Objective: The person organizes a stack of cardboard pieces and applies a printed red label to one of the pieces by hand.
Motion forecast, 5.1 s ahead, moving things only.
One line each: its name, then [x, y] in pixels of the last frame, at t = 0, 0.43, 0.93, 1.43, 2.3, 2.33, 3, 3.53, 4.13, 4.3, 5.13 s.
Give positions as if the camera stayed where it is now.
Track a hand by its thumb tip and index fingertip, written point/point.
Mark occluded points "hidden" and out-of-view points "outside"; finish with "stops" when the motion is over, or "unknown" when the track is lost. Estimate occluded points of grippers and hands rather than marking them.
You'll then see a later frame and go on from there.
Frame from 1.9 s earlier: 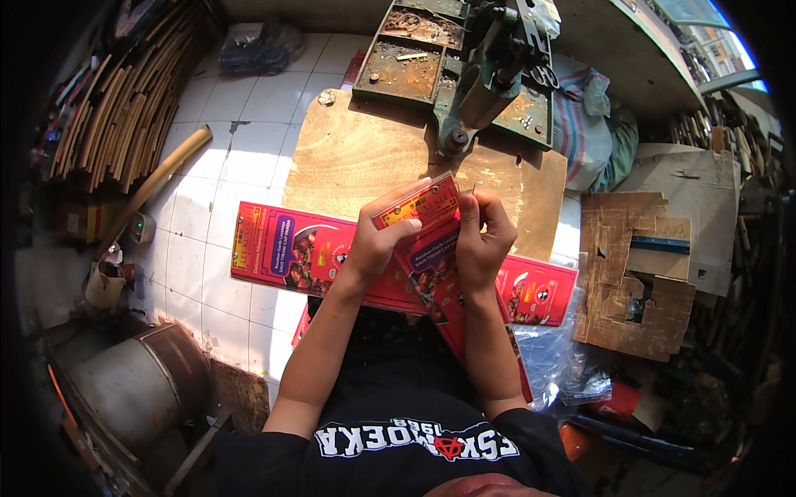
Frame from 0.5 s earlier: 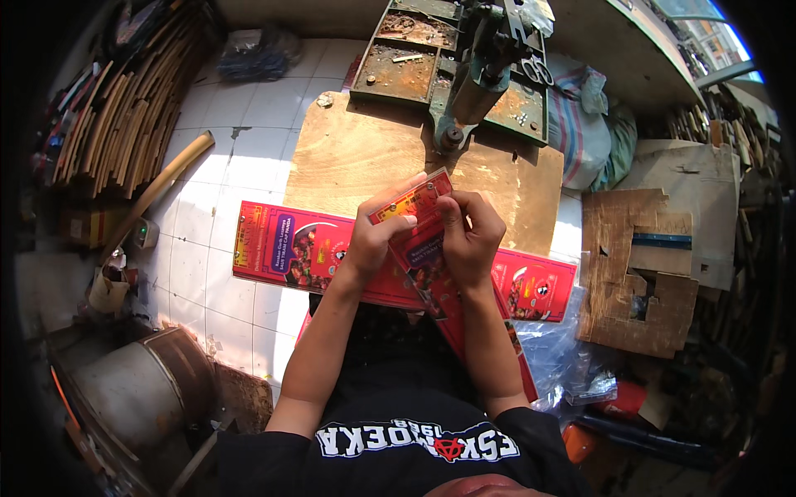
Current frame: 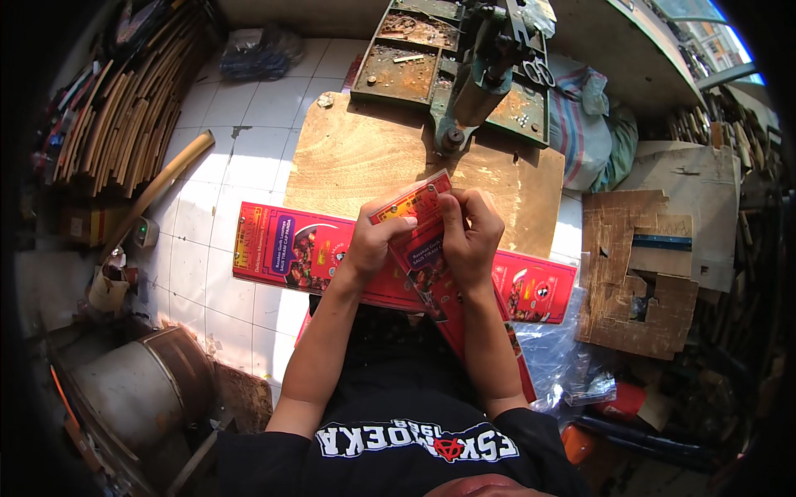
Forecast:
long red printed card in clear plastic sleeve: [444, 282] [443, 281] [441, 281] [445, 282] [443, 281] [443, 281] [430, 276] [440, 284] [448, 210] [456, 288] [455, 287]
left hand: [411, 218]/[424, 190] [412, 217]/[417, 182] [414, 216]/[413, 176] [409, 205]/[414, 191] [394, 184]/[411, 170] [396, 186]/[413, 172] [402, 191]/[413, 169] [400, 189]/[411, 170] [405, 185]/[422, 170] [393, 183]/[411, 169] [401, 186]/[417, 166]
right hand: [443, 196]/[448, 201] [441, 197]/[448, 202] [435, 191]/[442, 195] [452, 193]/[456, 201] [443, 193]/[451, 200] [442, 193]/[450, 200] [429, 193]/[439, 198] [447, 187]/[450, 193] [388, 260]/[401, 252] [267, 446]/[273, 433] [450, 187]/[450, 179]

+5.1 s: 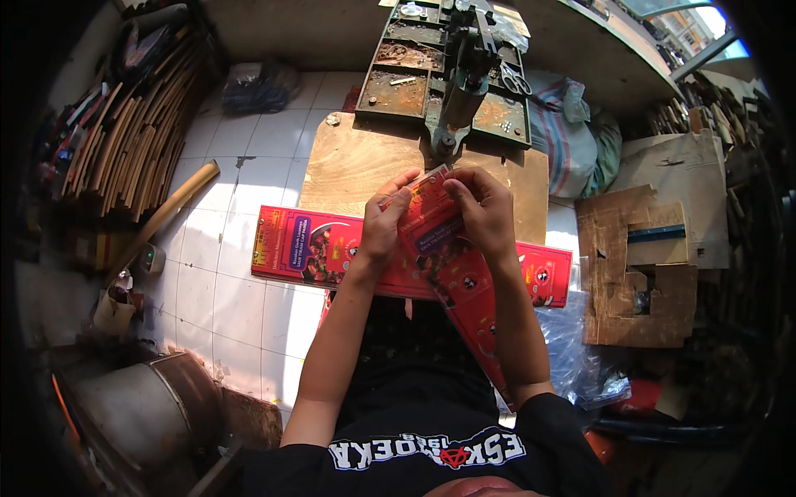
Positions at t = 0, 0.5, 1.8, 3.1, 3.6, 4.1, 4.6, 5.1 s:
long red printed card in clear plastic sleeve: [461, 276] [449, 270] stops
right hand: [449, 185]/[448, 179] [449, 185]/[452, 190] [453, 182]/[458, 191] [443, 188]/[450, 191] [437, 190]/[444, 194] stops

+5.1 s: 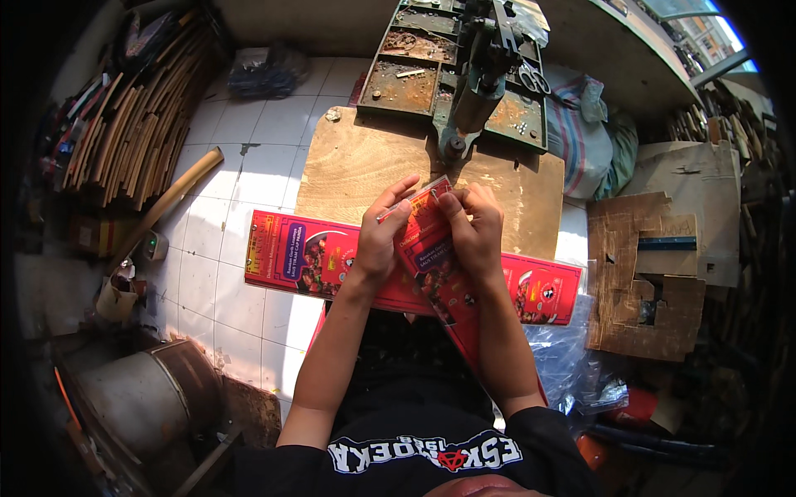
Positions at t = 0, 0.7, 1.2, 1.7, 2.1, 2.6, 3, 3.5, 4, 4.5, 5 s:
left hand: [407, 200]/[418, 179] [409, 202]/[420, 181] [408, 201]/[419, 179] [408, 201]/[418, 176] [408, 202]/[419, 179] [410, 218]/[417, 188] stops
right hand: [442, 198]/[446, 204] [447, 196]/[453, 205] [446, 198]/[452, 203] [451, 197]/[458, 205] [443, 200]/[451, 203] [448, 199]/[457, 202] [441, 204]/[447, 202] [422, 211]/[426, 212] stops

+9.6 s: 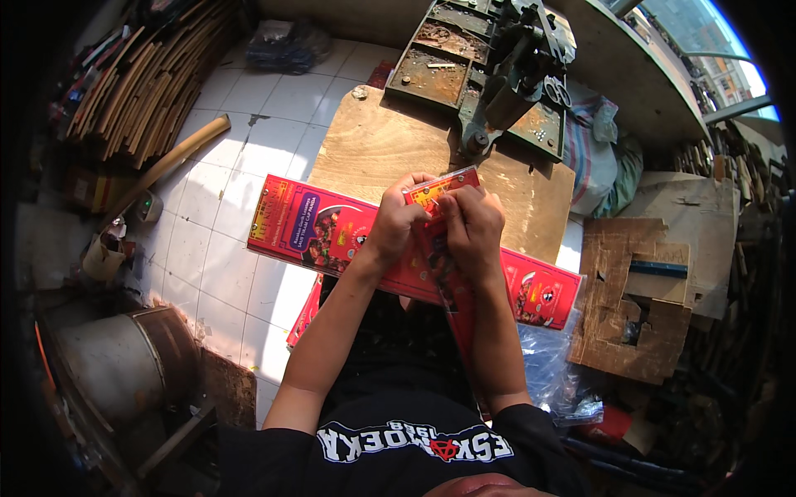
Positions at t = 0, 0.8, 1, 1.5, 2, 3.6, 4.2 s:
right hand: [443, 198]/[447, 205] [441, 197]/[442, 199] [440, 196]/[442, 196] [436, 195]/[443, 199] [444, 191]/[447, 196] stops

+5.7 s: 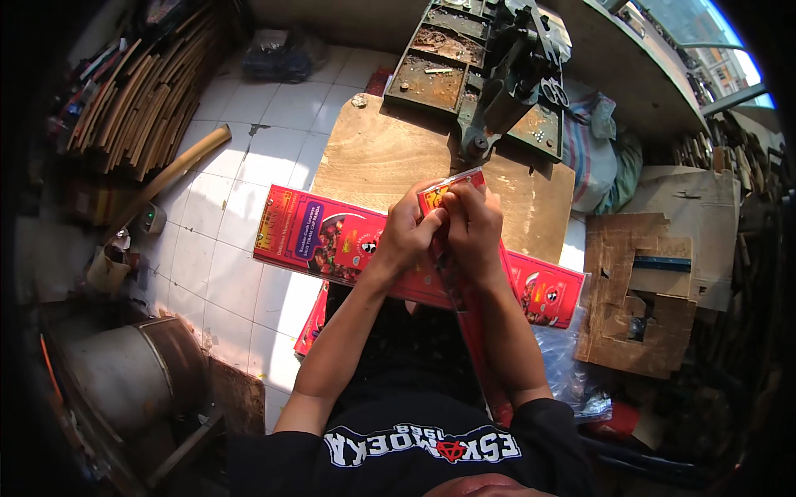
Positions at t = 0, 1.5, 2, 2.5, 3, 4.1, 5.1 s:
long red printed card in clear plastic sleeve: [459, 282] [459, 285] [459, 284] [460, 285] [460, 287] [469, 284] [474, 289]
right hand: [447, 198]/[449, 198] [451, 192]/[450, 197] [448, 193]/[449, 198] [445, 198]/[445, 200] [447, 198]/[446, 198] [456, 196]/[458, 184] [469, 210]/[474, 199]

